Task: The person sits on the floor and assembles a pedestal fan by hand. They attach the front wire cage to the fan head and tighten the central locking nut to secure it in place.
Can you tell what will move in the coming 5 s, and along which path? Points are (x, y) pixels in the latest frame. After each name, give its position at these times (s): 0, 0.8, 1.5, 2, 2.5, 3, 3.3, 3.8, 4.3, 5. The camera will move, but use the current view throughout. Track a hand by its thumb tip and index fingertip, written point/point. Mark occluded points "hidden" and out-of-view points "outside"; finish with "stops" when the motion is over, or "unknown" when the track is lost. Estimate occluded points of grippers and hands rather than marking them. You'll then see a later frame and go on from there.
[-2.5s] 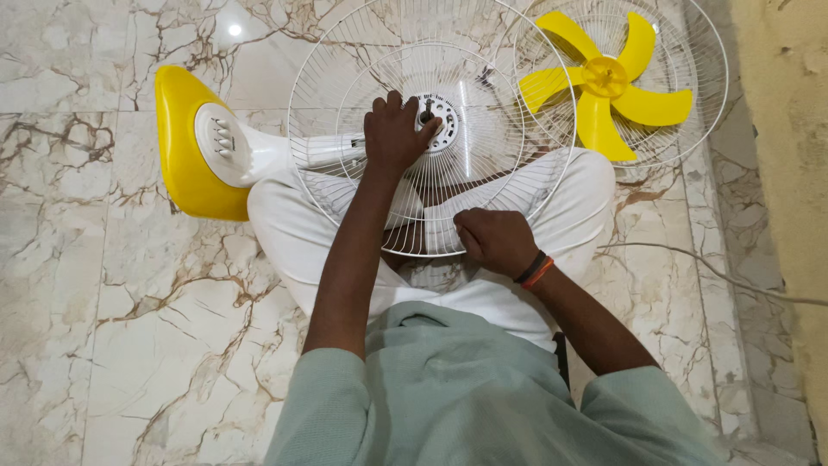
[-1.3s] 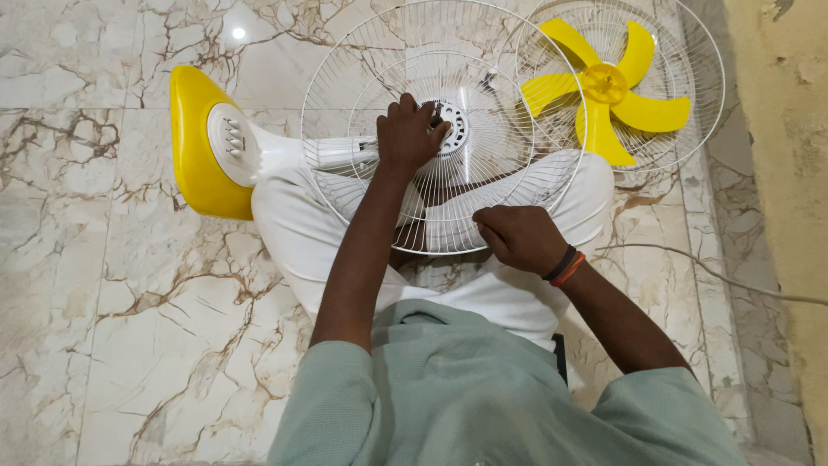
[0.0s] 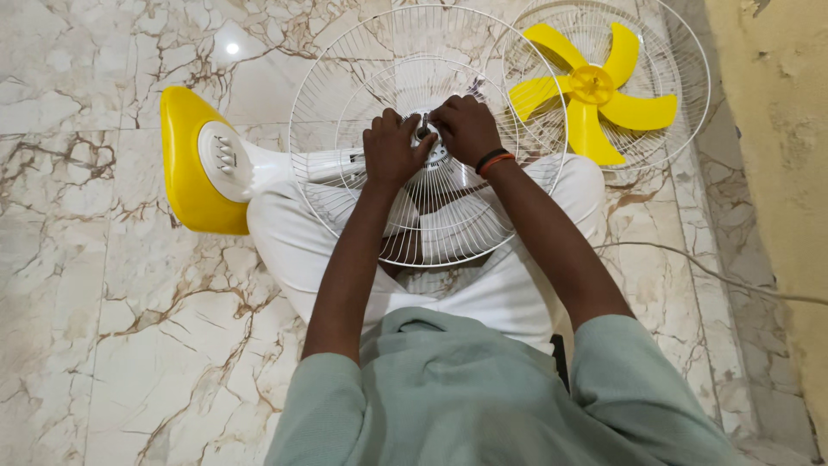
small grey cleaning rag: (428, 119) (431, 117) (570, 91) (571, 141) (569, 113) (500, 104) (467, 120) (462, 124) (463, 122) hidden
right hand: (437, 126)/(436, 121) (435, 118)/(431, 115) (577, 84)/(576, 85) (561, 148)/(576, 148) (553, 114)/(566, 113) (495, 104)/(496, 99) (465, 126)/(469, 113) (463, 124)/(464, 114) (461, 123)/(463, 111) (446, 124)/(439, 115)

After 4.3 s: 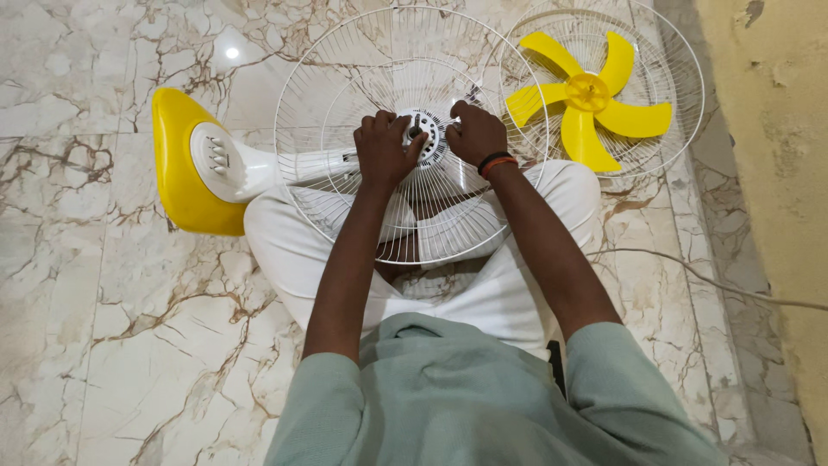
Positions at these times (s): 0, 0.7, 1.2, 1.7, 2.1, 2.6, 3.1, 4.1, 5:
left hand: (425, 136)/(408, 119) (423, 133)/(407, 120) (423, 134)/(406, 120) (423, 133)/(405, 119) (422, 135)/(405, 119) (422, 133)/(406, 119) (421, 133)/(405, 119) (420, 140)/(413, 120) (423, 153)/(407, 122)
right hand: (453, 125)/(454, 114) (437, 126)/(430, 117) (442, 132)/(433, 123) (441, 132)/(433, 124) (430, 117)/(422, 110) (445, 148)/(438, 146) (435, 131)/(432, 130) (435, 156)/(430, 152) (437, 157)/(428, 150)

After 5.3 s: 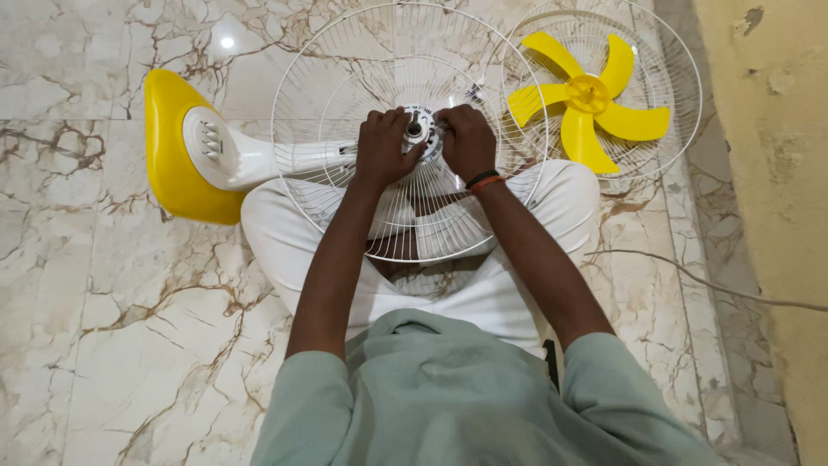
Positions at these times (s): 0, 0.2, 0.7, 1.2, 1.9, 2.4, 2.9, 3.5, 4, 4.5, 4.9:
left hand: (422, 146)/(408, 116) (420, 147)/(411, 116) (415, 155)/(400, 123) (414, 150)/(402, 120) (410, 149)/(399, 118) (406, 149)/(397, 119) (401, 149)/(398, 122) (383, 121)/(391, 117) (381, 120)/(388, 114) (384, 125)/(388, 116) (385, 125)/(388, 117)
right hand: (448, 130)/(440, 121) (438, 117)/(432, 113) (431, 142)/(426, 126) (421, 150)/(428, 134) (427, 130)/(422, 126) (432, 150)/(422, 135) (421, 168)/(420, 167) (395, 149)/(386, 141) (400, 169)/(404, 170) (429, 166)/(418, 164) (435, 133)/(432, 133)

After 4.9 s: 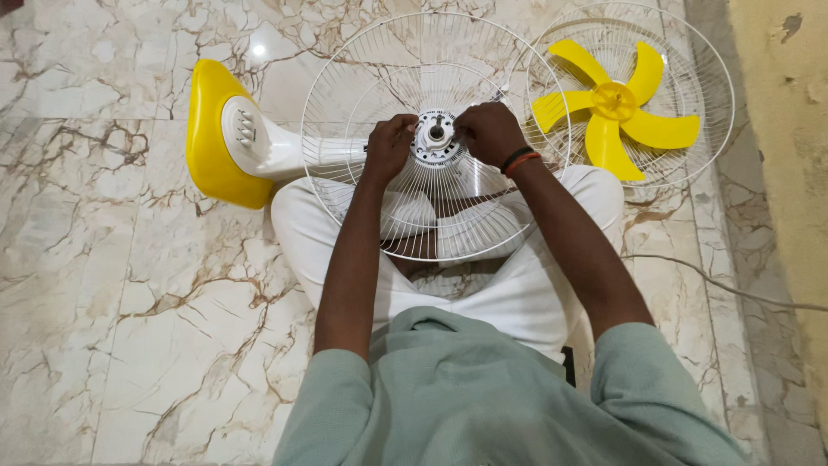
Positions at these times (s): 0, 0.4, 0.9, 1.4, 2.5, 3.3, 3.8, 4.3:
left hand: (410, 128)/(413, 120) (415, 129)/(416, 119) (415, 127)/(416, 119) (405, 118)/(415, 123) (406, 122)/(415, 125) (413, 125)/(415, 123) (434, 133)/(435, 129) (422, 121)/(420, 111)
right hand: (460, 136)/(456, 136) (451, 127)/(444, 108) (451, 161)/(441, 123) (416, 161)/(412, 160) (465, 126)/(457, 117) (418, 169)/(412, 169) (441, 126)/(438, 112) (452, 139)/(452, 118)

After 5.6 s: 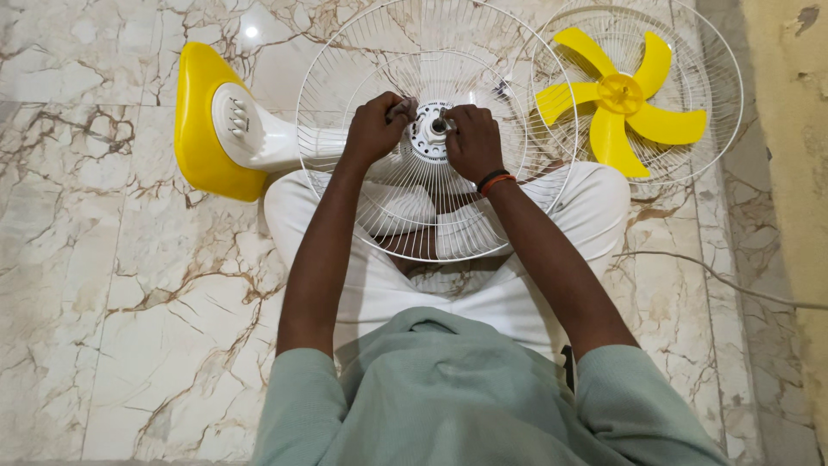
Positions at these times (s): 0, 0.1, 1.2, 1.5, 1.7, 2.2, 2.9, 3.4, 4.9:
small grey cleaning rag: (405, 109) (394, 104) (391, 110) (405, 166) (414, 204) (405, 112) (395, 148) (396, 94) (399, 103)
left hand: (404, 115)/(405, 110) (393, 110)/(394, 105) (386, 118)/(386, 109) (411, 192)/(415, 183) (400, 214)/(403, 207) (396, 114)/(397, 105) (398, 151)/(386, 152) (397, 103)/(388, 98) (393, 116)/(388, 103)

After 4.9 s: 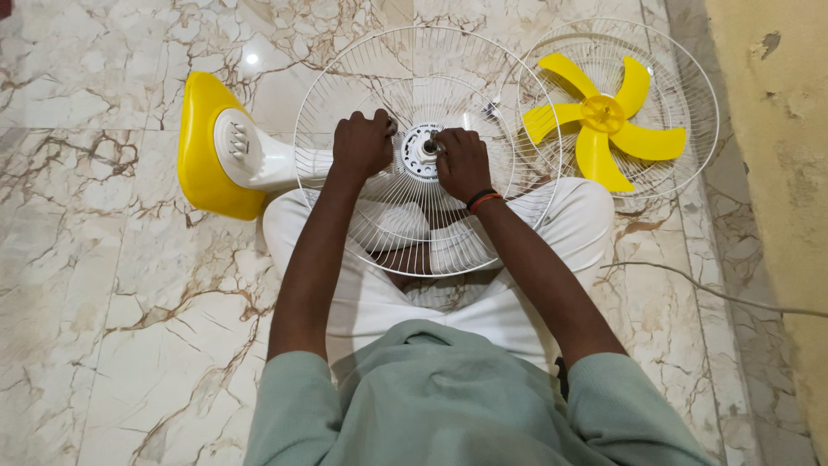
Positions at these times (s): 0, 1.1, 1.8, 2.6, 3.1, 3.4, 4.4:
small grey cleaning rag: (391, 126) (406, 160) (395, 149) (387, 148) (407, 139) (412, 137) (381, 137)
left hand: (386, 137)/(381, 126) (402, 170)/(405, 165) (388, 160)/(393, 161) (390, 154)/(387, 152) (396, 149)/(399, 133) (414, 143)/(406, 141) (372, 142)/(373, 139)

